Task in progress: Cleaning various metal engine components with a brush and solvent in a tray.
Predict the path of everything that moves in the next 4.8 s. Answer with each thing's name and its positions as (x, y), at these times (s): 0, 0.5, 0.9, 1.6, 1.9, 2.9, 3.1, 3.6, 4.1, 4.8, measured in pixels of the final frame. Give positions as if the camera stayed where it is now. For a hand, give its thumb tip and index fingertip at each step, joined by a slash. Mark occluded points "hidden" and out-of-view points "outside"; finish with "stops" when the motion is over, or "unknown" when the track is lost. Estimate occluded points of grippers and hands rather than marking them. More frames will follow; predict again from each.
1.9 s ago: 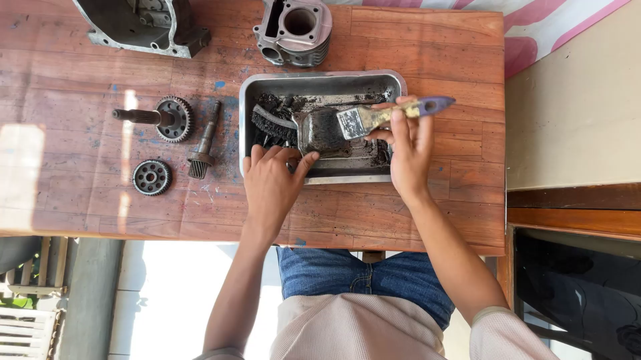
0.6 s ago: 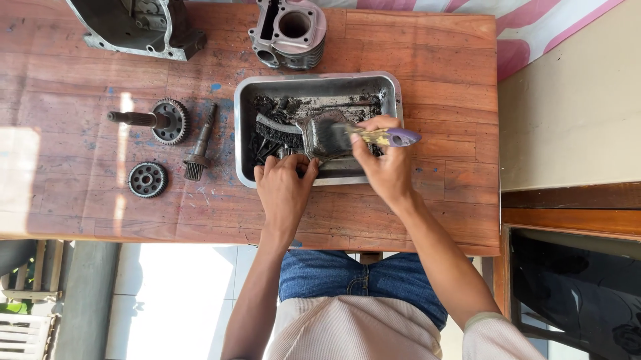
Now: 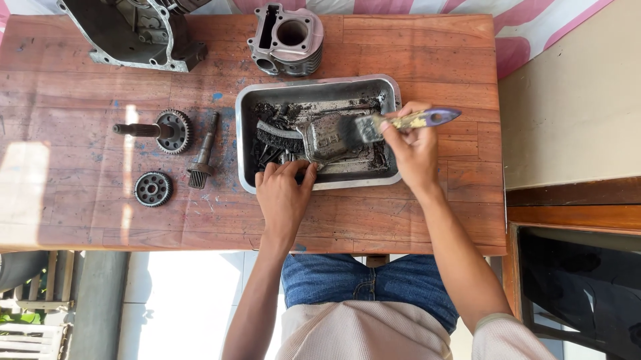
paintbrush with purple and yellow handle: (399, 123) (352, 178) (367, 170) (362, 180) (388, 161) (350, 106) (354, 109) (359, 114) (381, 110) (407, 124)
square metal OHV valve cover: (327, 138) (321, 136) (328, 130) (335, 137) (346, 144) (341, 152) stops
grey scrub brush with black bristles: (279, 136) (279, 136) (279, 136) (279, 136) (279, 136) (300, 139) (302, 140) (285, 122) (235, 155) (228, 176)
left hand: (315, 165)/(307, 167) (317, 162)/(305, 169) (314, 147)/(312, 153) (313, 150)/(311, 153) (328, 160)/(320, 163) (313, 155)/(310, 130) (310, 157)/(307, 132) (274, 135)/(279, 117) (227, 175)/(255, 165) (210, 196)/(241, 187)
right hand: (381, 121)/(398, 114) (346, 180)/(343, 180) (358, 168)/(357, 166) (353, 175)/(351, 175) (375, 159)/(378, 156) (335, 107)/(341, 96) (343, 110)/(350, 100) (349, 112)/(355, 104) (364, 109)/(370, 102) (390, 119)/(400, 118)

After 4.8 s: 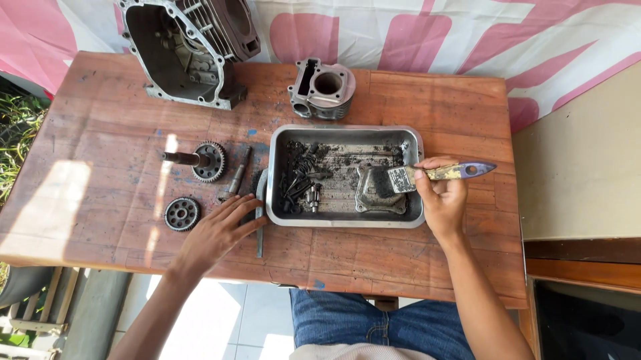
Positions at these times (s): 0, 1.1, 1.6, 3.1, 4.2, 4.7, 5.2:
paintbrush with purple and yellow handle: (433, 174) (440, 188) (406, 227) (409, 222) (445, 171) (432, 174) (419, 175)
thin metal push rod: (367, 154) (367, 154) (367, 154) (367, 154) (267, 165) (248, 181) (253, 189)
left hand: (237, 225)/(268, 219) (367, 205)/(360, 155) (368, 209)/(364, 145) (359, 208)/(360, 143) (263, 185)/(263, 183) (257, 202)/(248, 197) (307, 184)/(305, 180)
right hand: (416, 168)/(425, 168) (424, 180)/(434, 178) (394, 229)/(393, 222) (399, 222)/(399, 216) (431, 163)/(440, 164) (413, 166)/(421, 163) (405, 169)/(412, 167)

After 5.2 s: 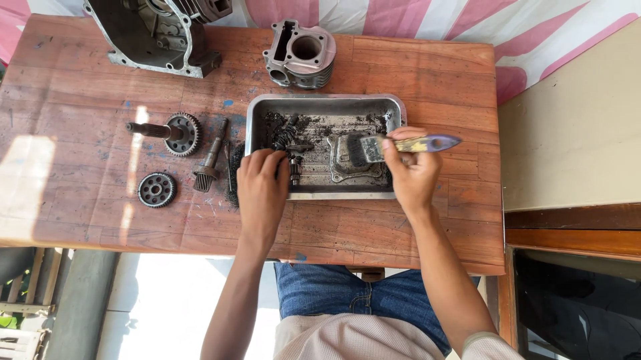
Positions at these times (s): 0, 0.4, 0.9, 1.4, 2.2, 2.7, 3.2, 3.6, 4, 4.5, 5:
paintbrush with purple and yellow handle: (401, 146) (420, 147) (406, 145) (413, 147) (417, 161) (407, 165) (412, 163) (418, 170) (380, 173) (385, 168) (385, 166)
finned engine cylinder block: (301, 56) (301, 56) (301, 55) (302, 59) (305, 74) (309, 79) (312, 74) (293, 58) (301, 120) (300, 116) (313, 68)
rectangular steel tray: (327, 146) (327, 146) (327, 146) (328, 147) (329, 161) stops
left hand: (286, 158)/(284, 155) (296, 90)/(295, 77) (287, 73)/(281, 49) (289, 86)/(281, 55) (294, 95)/(285, 66) (305, 111)/(282, 81) (325, 92)/(314, 77) (282, 59)/(287, 54) (260, 103)/(279, 104) (263, 83)/(287, 90) (281, 31)/(299, 57)
right hand: (386, 140)/(394, 138) (403, 137)/(412, 136) (391, 139)/(401, 134) (397, 146)/(407, 138) (408, 155)/(413, 154) (393, 157)/(400, 155) (396, 157)/(404, 152) (403, 157)/(416, 154) (366, 161)/(372, 166) (371, 158)/(377, 160) (367, 163)/(375, 157)

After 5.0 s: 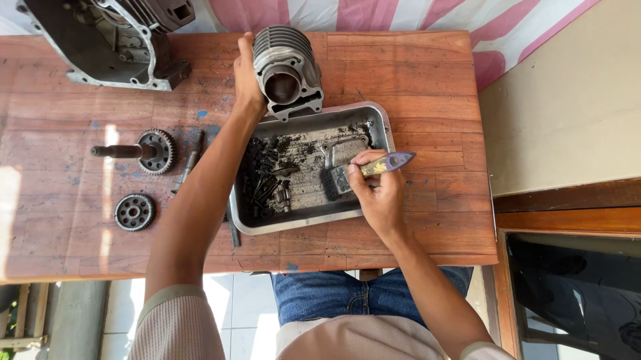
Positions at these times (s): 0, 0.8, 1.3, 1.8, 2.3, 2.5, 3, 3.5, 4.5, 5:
paintbrush with purple and yellow handle: (368, 170) (391, 151) (390, 139) (400, 139) (405, 155) (398, 154) (397, 145) (363, 196) (351, 188) (375, 153)
square metal OHV valve cover: (347, 158) (347, 158) (347, 158) (347, 158) (356, 171) (355, 173) (353, 175) (341, 173) stops
finned engine cylinder block: (286, 71) (297, 68) (307, 76) (298, 82) stops
left hand: (248, 35)/(270, 61) (261, 31)/(283, 57) (277, 37)/(287, 68) (327, 129)/(333, 111) (353, 197)/(330, 135) (352, 193)/(328, 135) (352, 193)/(327, 136) (343, 189)/(315, 131) stops
right hand: (349, 168)/(357, 161) (373, 146)/(380, 139) (370, 135)/(383, 129) (383, 130)/(392, 130) (390, 144)/(398, 144) (385, 144)/(391, 142) (386, 140)/(390, 132) (354, 202)/(349, 192) (340, 191)/(339, 179) (354, 156)/(364, 144)

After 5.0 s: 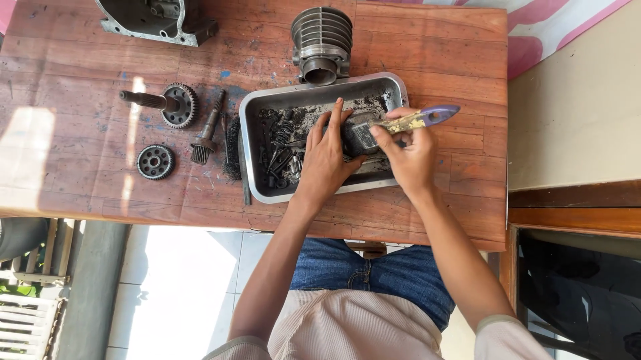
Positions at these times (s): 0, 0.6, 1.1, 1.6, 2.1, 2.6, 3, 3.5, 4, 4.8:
paintbrush with purple and yellow handle: (398, 125) (403, 129) (412, 109) (399, 112) (406, 120) (403, 136) (418, 137) (409, 139) (422, 138) (378, 145)
square metal OHV valve cover: (361, 138) (365, 135) (366, 133) (365, 133) (365, 133) (364, 134) (365, 133) (364, 136) (359, 137) (344, 139)
left hand: (363, 160)/(338, 100) (366, 161)/(337, 99) (368, 160)/(336, 99) (367, 159)/(335, 98) (367, 159)/(335, 97) (366, 161)/(339, 102) (366, 159)/(339, 99) (367, 160)/(342, 102) (355, 159)/(335, 99) (340, 169)/(316, 110)
right hand: (376, 126)/(387, 115) (380, 122)/(389, 118) (393, 102)/(401, 99) (387, 104)/(392, 102) (391, 108)/(396, 108) (382, 127)/(390, 122) (396, 124)/(404, 120) (390, 125)/(396, 123) (405, 120)/(412, 119) (365, 144)/(368, 139)

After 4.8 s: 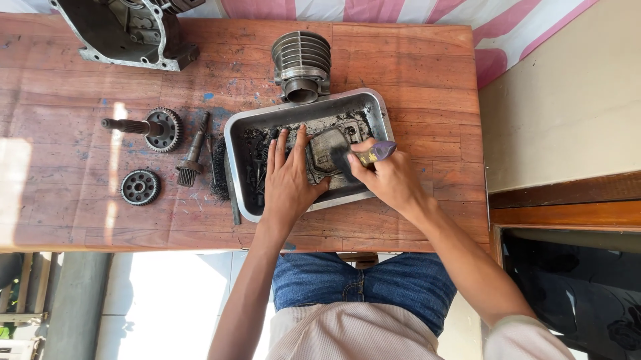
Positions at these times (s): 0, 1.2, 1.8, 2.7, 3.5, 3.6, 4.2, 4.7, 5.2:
paintbrush with purple and yellow handle: (363, 157) (385, 139) (380, 140) (336, 153) (344, 125) (338, 121) (343, 118) (353, 139) (392, 138)
right hand: (349, 157)/(352, 152) (366, 138)/(372, 130) (361, 140)/(363, 131) (329, 154)/(338, 154) (333, 131)/(340, 136) (324, 125)/(327, 125) (329, 116)/(336, 110) (339, 139)/(345, 133) (376, 136)/(378, 133)

